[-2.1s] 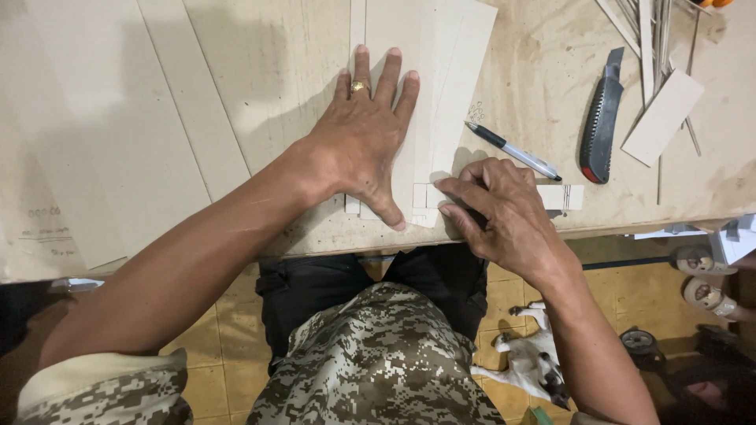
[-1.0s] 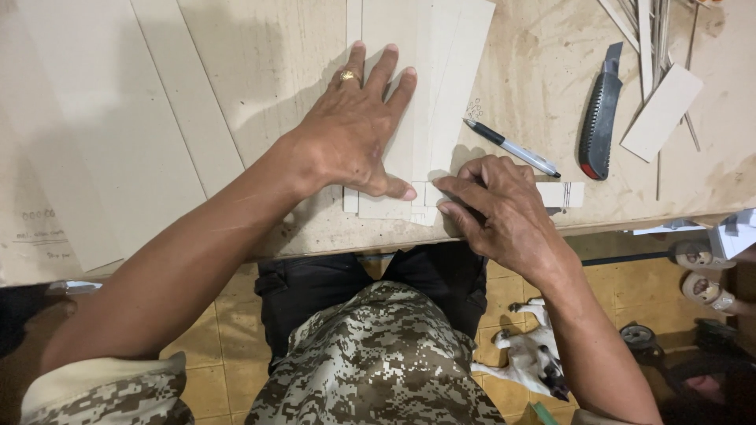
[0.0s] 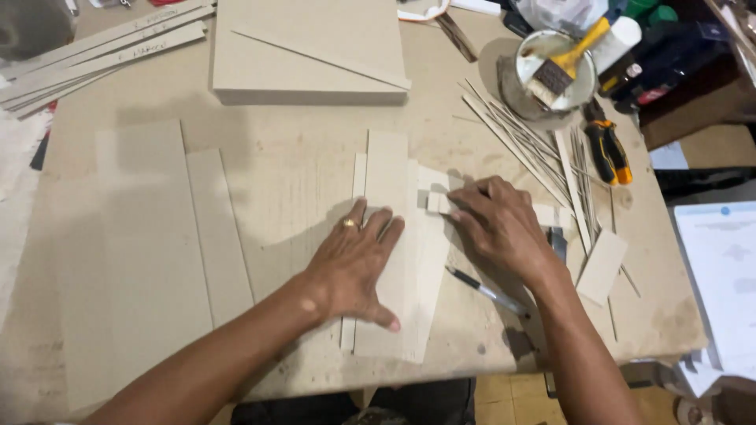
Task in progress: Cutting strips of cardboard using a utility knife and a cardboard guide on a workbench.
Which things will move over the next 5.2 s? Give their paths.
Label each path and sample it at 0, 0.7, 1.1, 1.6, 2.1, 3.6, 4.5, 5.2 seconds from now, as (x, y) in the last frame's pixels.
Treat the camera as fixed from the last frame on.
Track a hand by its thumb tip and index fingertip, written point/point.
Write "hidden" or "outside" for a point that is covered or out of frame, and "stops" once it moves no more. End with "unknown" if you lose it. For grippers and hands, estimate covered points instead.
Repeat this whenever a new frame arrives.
small marked cardboard measuring strip: (499, 210) (474, 172) (476, 174) (475, 175) (476, 175) (484, 222) (478, 338) (488, 335)
left hand: (396, 332)/(398, 229) (399, 344)/(403, 223) (400, 347)/(403, 217) (401, 345)/(403, 220) (399, 347)/(402, 222) (392, 331)/(400, 223) stops
right hand: (457, 219)/(452, 201) (435, 186)/(427, 170) (435, 187)/(429, 169) (434, 186)/(428, 169) (435, 186)/(427, 169) (438, 237)/(435, 213) (431, 348)/(423, 320) (444, 335)/(440, 308)

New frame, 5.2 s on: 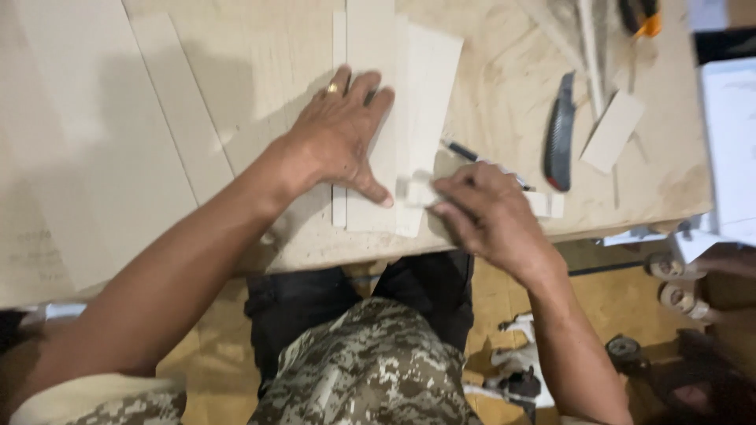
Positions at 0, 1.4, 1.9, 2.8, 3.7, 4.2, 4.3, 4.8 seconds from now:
small marked cardboard measuring strip: (484, 198) (516, 133) stops
black utility knife: (560, 136) (560, 136) (563, 124) (413, 73) (409, 132) (411, 263) (411, 274) (420, 281)
left hand: (385, 206)/(391, 91) (373, 189)/(378, 85) (379, 190)/(380, 77) (374, 186)/(380, 73) (366, 194)/(385, 76) (379, 208)/(385, 75) stops
right hand: (439, 205)/(435, 179) (526, 154)/(525, 142) (562, 134)/(572, 99) (409, 78)/(417, 43) (402, 144)/(412, 102) (402, 288)/(419, 239) (402, 304)/(419, 251) (416, 311)/(433, 264)

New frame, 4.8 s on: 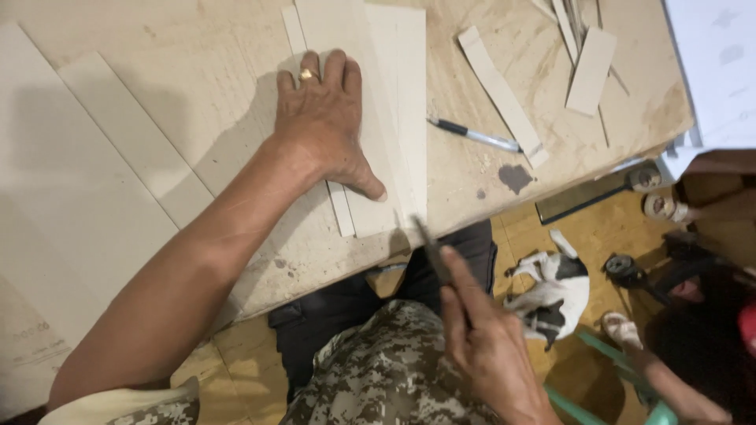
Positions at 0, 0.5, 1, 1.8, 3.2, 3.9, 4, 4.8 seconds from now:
black utility knife: (439, 266) (387, 63) (369, 46) (403, 169) (377, 50) (390, 102) (401, 142) (459, 217)
left hand: (381, 203)/(351, 64) (376, 204)/(353, 75) (374, 202)/(353, 79) (383, 205)/(354, 68) (381, 208)/(354, 79) (382, 204)/(357, 75) (378, 202)/(357, 75) (386, 207)/(358, 65)
right hand: (445, 298)/(451, 248) (389, 94)/(389, 44) (374, 66)/(374, 25) (406, 189)/(399, 147) (382, 66)/(379, 26) (392, 117)/(386, 79) (402, 162)/(397, 122) (457, 258)/(466, 203)

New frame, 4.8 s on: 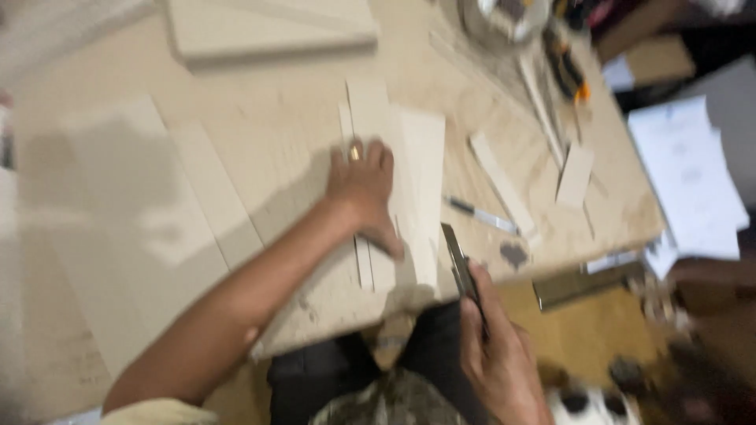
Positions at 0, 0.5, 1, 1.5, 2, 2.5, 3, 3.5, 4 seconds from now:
black utility knife: (463, 275) (405, 141) (407, 129) (432, 313) (442, 240) (474, 238) (541, 228) (555, 166) (553, 183)
narrow plain cardboard strip: hidden hidden hidden hidden (406, 201) (413, 208) (311, 79) (278, 19) (278, 19)
left hand: (399, 262)/(389, 149) (397, 262)/(385, 160) (400, 264)/(385, 160) (397, 264)/(384, 160) (399, 265)/(383, 157) (401, 249)/(392, 195) (323, 118)/(328, 103) (382, 178)/(396, 182) unknown
right hand: (460, 310)/(470, 264) (410, 155)/(410, 125) (407, 139)/(401, 116) (435, 336)/(437, 292) (406, 269)/(450, 218) (430, 268)/(477, 223) (537, 240)/(539, 211) (548, 184)/(561, 166) (473, 224)/(466, 203)

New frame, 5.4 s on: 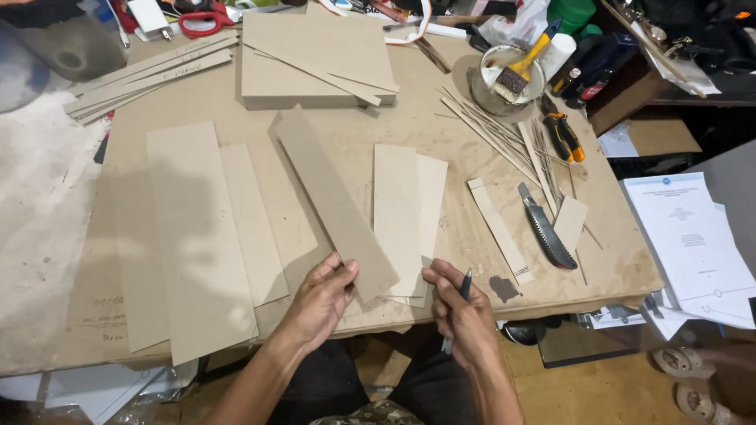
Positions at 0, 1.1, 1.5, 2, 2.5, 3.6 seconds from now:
small marked cardboard measuring strip: (499, 230) (499, 230) (499, 230) (489, 224) (487, 282) (480, 276)
black and silver pen: (458, 309) (463, 301) (539, 214) (530, 230) stops
wide cardboard guide strip: (335, 203) (357, 195) (359, 186) (388, 189) (392, 199) (390, 206)
left hand: (356, 270)/(352, 253) (363, 265)/(373, 255) (346, 281)/(338, 285) (373, 269)/(366, 251) (382, 263)/(373, 228) (397, 297)/(403, 280)
right hand: (438, 283)/(434, 263) (449, 274)/(446, 257) (526, 220)/(527, 202) (486, 220)/(492, 191) (451, 284)/(448, 261) (437, 284)/(433, 270)

